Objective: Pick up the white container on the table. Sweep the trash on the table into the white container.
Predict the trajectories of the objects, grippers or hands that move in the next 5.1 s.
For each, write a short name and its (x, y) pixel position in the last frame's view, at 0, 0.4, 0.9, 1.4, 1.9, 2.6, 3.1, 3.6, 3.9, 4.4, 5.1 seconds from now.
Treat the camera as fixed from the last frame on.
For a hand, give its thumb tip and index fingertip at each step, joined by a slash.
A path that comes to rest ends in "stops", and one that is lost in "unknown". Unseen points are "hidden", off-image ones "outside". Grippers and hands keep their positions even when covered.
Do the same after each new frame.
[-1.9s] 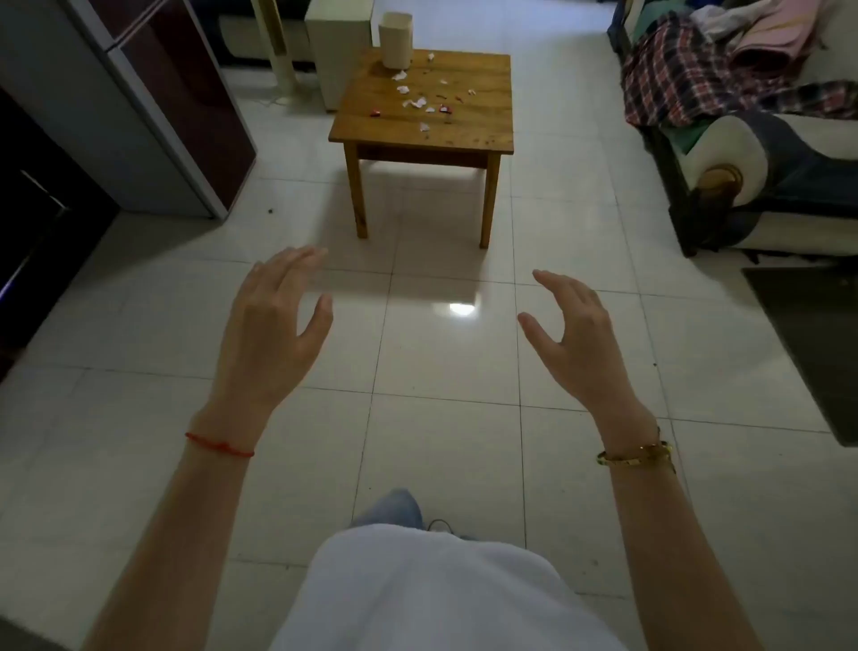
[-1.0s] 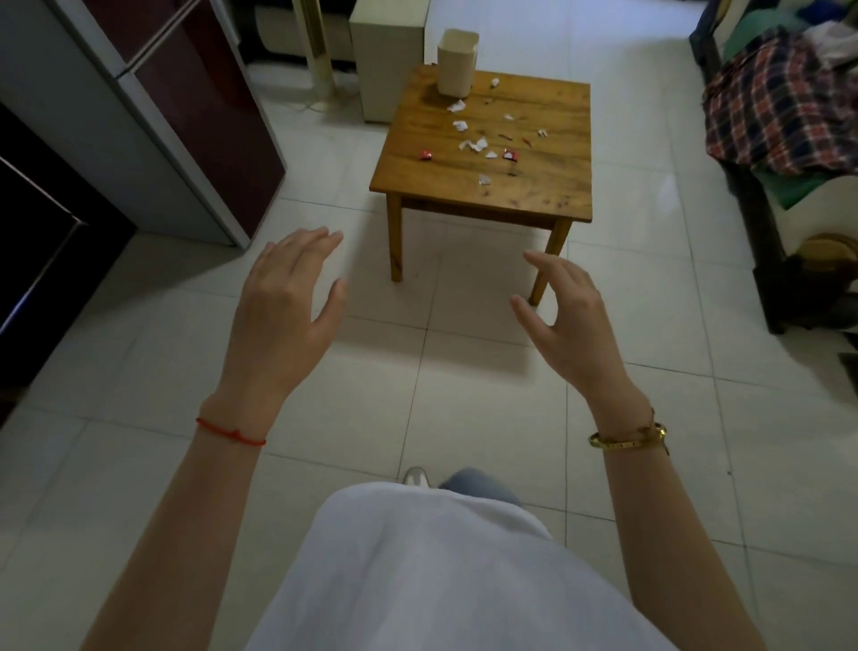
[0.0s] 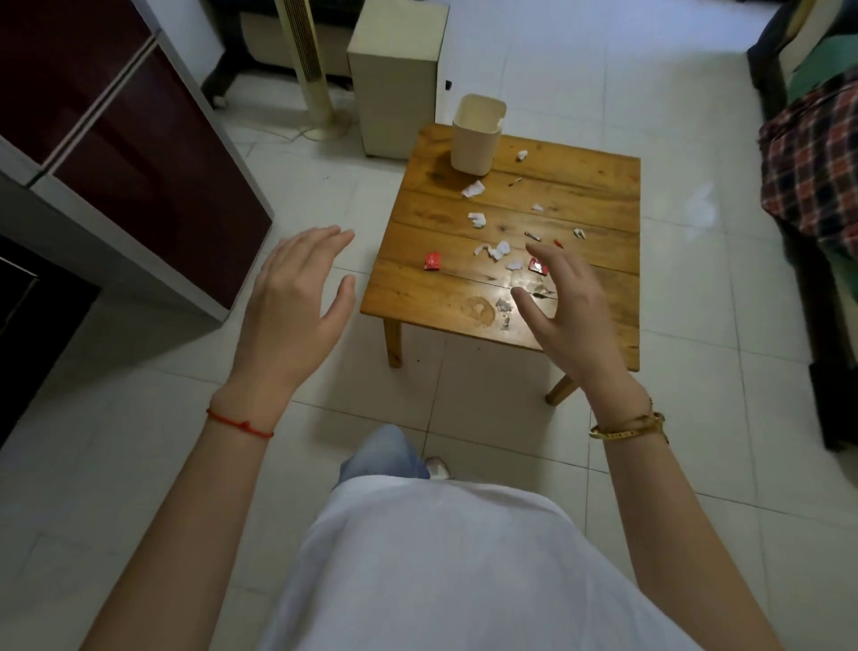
white plastic container: (477, 134) (477, 134) (477, 134) (477, 134) (475, 131) (459, 147) (451, 239) (473, 338) (468, 358) (463, 367) (453, 366)
small folded paper scrap: (504, 306) (504, 306) (504, 306) (504, 306) (504, 306) (504, 306) (504, 306) (504, 306) (504, 306) (496, 305) (464, 316)
left hand: (345, 276)/(343, 232) (366, 164)/(371, 133) (416, 96)/(420, 77) (456, 114)/(444, 103) (463, 128)/(455, 134) (437, 150)/(434, 147) (426, 240)/(428, 226) (446, 345)/(447, 327) (438, 369)/(440, 350) (440, 378)/(442, 365) (438, 370)/(436, 361)
right hand: (517, 289)/(530, 249) (499, 196)/(514, 168) (516, 124)/(532, 106) (515, 146)/(526, 134) (506, 175)/(515, 164) (501, 191)/(509, 179) (505, 250)/(509, 234) (510, 297)/(512, 283) (504, 302)/(506, 287) (495, 311)/(499, 295) (465, 326)/(466, 310)

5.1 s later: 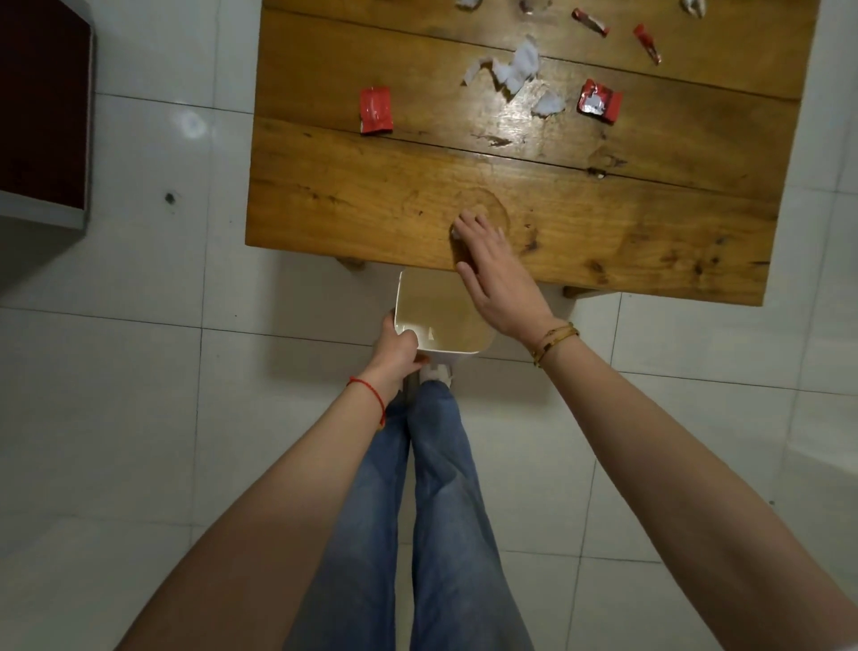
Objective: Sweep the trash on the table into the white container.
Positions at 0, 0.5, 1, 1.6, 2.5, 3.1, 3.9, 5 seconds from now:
white plastic container: (441, 315) (421, 310) (430, 308) (423, 314) (490, 313) (498, 310) (497, 317) (514, 328)
flat red wrapper: (375, 110) (375, 110) (372, 105) (407, 288) (489, 300) (496, 295) (498, 305) (516, 325)
small flat white paper piece: (548, 105) (548, 105) (548, 105) (548, 105) (548, 105) (548, 105) (548, 105) (498, 325)
left hand: (416, 338)/(412, 311) (393, 326)/(389, 302) (395, 327)/(393, 296) (408, 325)/(399, 303) (464, 337)/(452, 309) (472, 335)/(457, 303) (474, 326)/(463, 306) (486, 347)/(475, 326)
right hand: (460, 262)/(459, 221) (426, 245)/(423, 199) (382, 143)/(370, 98) (430, 315)/(407, 284) (542, 149)/(548, 99) (511, 137)/(500, 97) (530, 267)/(516, 227) (543, 349)/(523, 307)

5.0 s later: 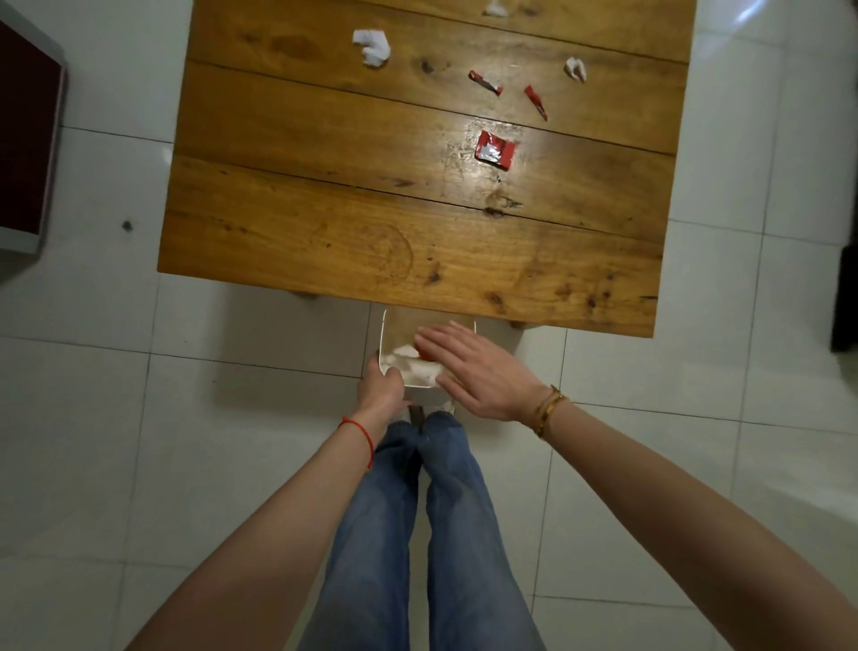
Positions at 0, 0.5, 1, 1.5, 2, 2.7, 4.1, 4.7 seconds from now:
white plastic container: (422, 354) (453, 351) (476, 348) (472, 364) (511, 392) (790, 396) outside (852, 45)
flat red wrapper: (428, 352) (454, 341) (477, 334) (479, 355) (518, 392) (787, 403) outside (852, 41)
red and silver wrapper: (495, 149) (495, 149) (479, 170) (494, 287) (510, 410) (731, 421) outside (845, 77)
left hand: (392, 372)/(389, 352) (425, 372)/(416, 349) (452, 371)/(430, 346) (462, 387)/(448, 361) (485, 436)/(465, 395) (742, 447)/(686, 378) outside outside/(813, 109)
right hand: (436, 374)/(420, 334) (501, 208)/(504, 165) (495, 205)/(486, 169) (503, 369)/(482, 340) (562, 386)/(553, 340) outside outside outside

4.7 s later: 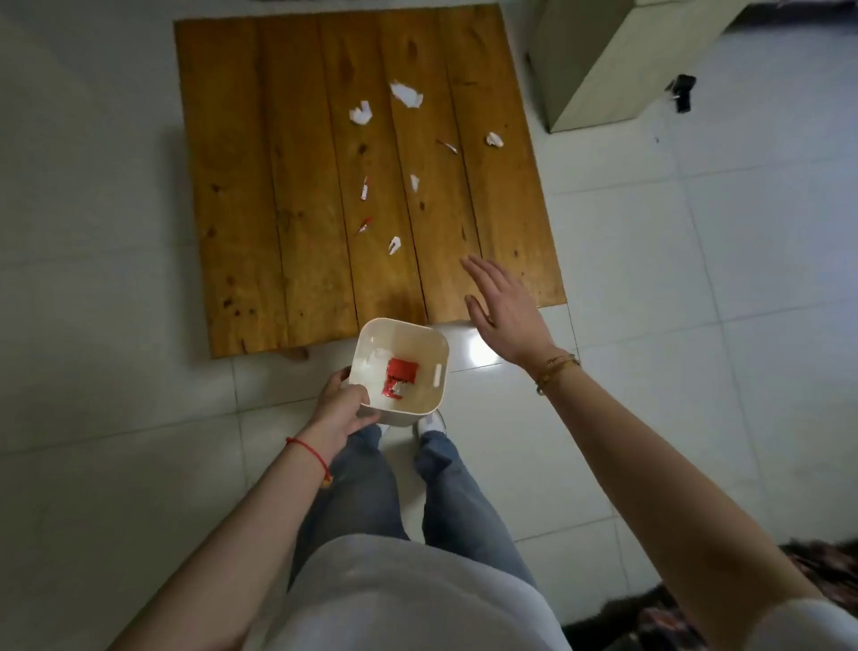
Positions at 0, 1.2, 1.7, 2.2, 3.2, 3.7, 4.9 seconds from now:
white plastic container: (399, 370) (398, 357) (393, 355) (397, 353) (387, 360) (390, 360) (442, 352)
flat red wrapper: (402, 369) (397, 349) (394, 343) (393, 339) (390, 358) (392, 353) (439, 352)
red and silver wrapper: (394, 389) (397, 364) (395, 356) (392, 351) hidden hidden (431, 368)
red and silver wrapper strip: (365, 188) (365, 188) (365, 188) (365, 188) (374, 336) hidden hidden
tiny white paper scrap: (414, 181) (414, 181) (414, 181) (409, 164) (384, 324) hidden hidden
left hand: (370, 402)/(360, 369) (379, 381)/(370, 363) (378, 373)/(369, 356) (381, 373)/(365, 357) (375, 370)/(368, 355) (374, 370)/(367, 358) (409, 389)/(393, 351)
right hand: (467, 294)/(467, 261) (390, 295)/(379, 268) (395, 327)/(378, 304) (388, 198)/(394, 167) (394, 362)/(378, 336) (407, 360)/(398, 338) (522, 352)/(525, 320)

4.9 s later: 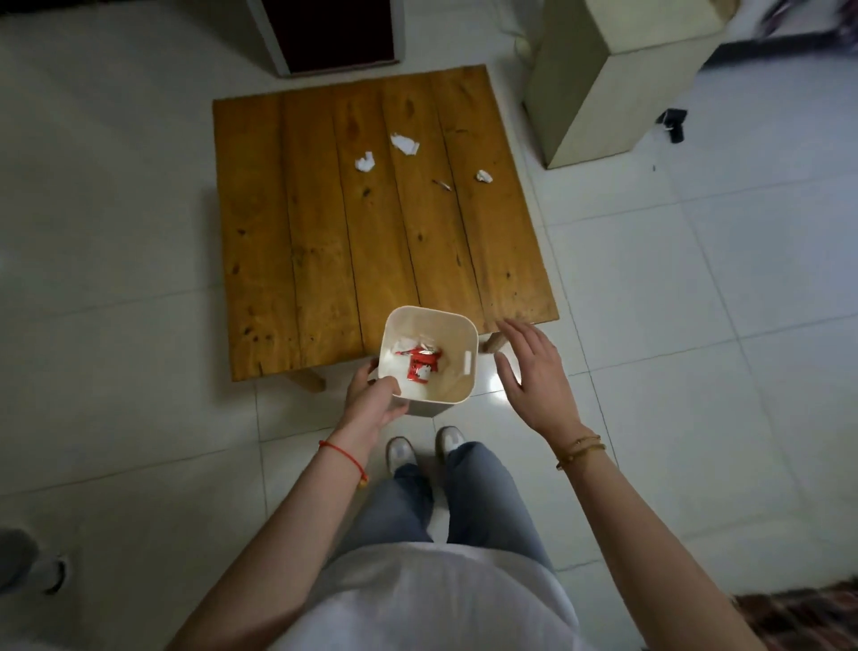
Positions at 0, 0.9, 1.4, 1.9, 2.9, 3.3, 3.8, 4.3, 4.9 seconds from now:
white plastic container: (428, 358) (694, 224) (670, 131) (617, 44) (579, 128) (545, 172) (531, 174) stops
flat red wrapper: (425, 358) (705, 229) (675, 132) (622, 45) (577, 128) (543, 174) (525, 175) stops
red and silver wrapper: (418, 373) (697, 244) (671, 147) (626, 58) (588, 130) (553, 175) (534, 176) stops
thin red and white wrapper strip: (442, 184) (442, 184) (442, 184) (442, 184) (442, 184) (442, 184) (442, 184) (442, 184) (477, 186)
left hand: (397, 392)/(385, 360) (667, 254)/(650, 231) (660, 158)/(630, 150) (621, 75)/(599, 60) (608, 136)/(582, 154) (569, 178)/(549, 198) (554, 178)/(534, 199) stops
right hand: (497, 353)/(500, 325) (826, 220)/(822, 192) (770, 88)/(757, 69) outside (524, 84)/(498, 92) (493, 153)/(470, 162) (508, 161)/(491, 176) (513, 150)/(495, 165) (492, 169)/(472, 182)

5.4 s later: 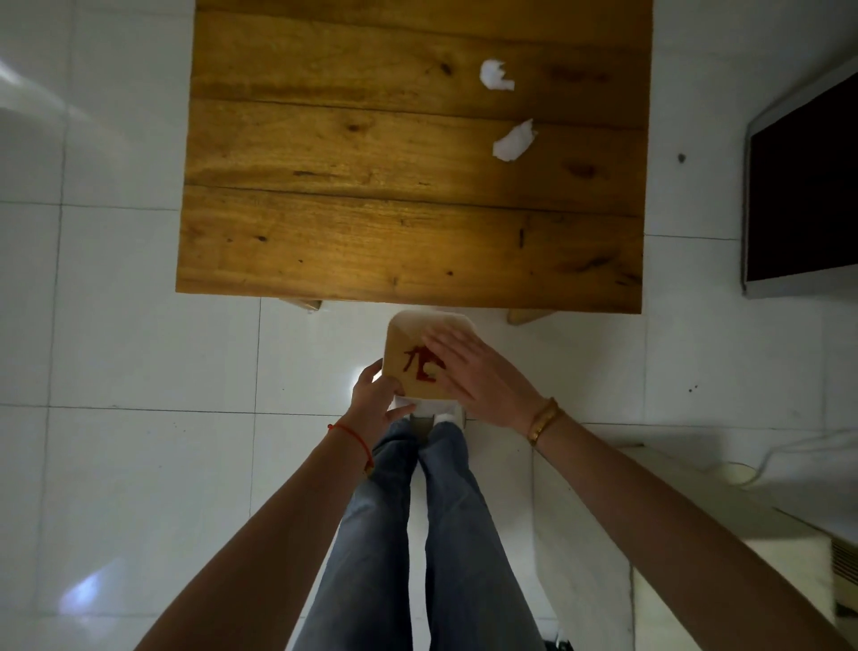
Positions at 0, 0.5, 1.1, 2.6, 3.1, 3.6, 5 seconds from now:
white plastic container: (424, 360) (505, 361) (654, 278) (790, 44) (824, 89) (755, 93) (674, 140)
flat red wrapper: (428, 357) (502, 359) (665, 277) (792, 39) (818, 90) (748, 95) (661, 142)
red and silver wrapper: (425, 372) (488, 382) (644, 306) (808, 65) (839, 109) (768, 104) (677, 146)
crumpled white tissue piece: (496, 75) (496, 75) (496, 75) (496, 75) (496, 75) (496, 75) (662, 130)
left hand: (404, 392)/(399, 366) (454, 406)/(442, 355) (591, 328)/(586, 272) (844, 110)/(755, 108) outside/(786, 153) (794, 115)/(737, 144) (708, 154)/(666, 182)
right hand: (439, 371)/(429, 335) (584, 369)/(588, 315) (803, 283)/(805, 216) outside outside (670, 2)/(618, 3) (658, 107)/(618, 126)

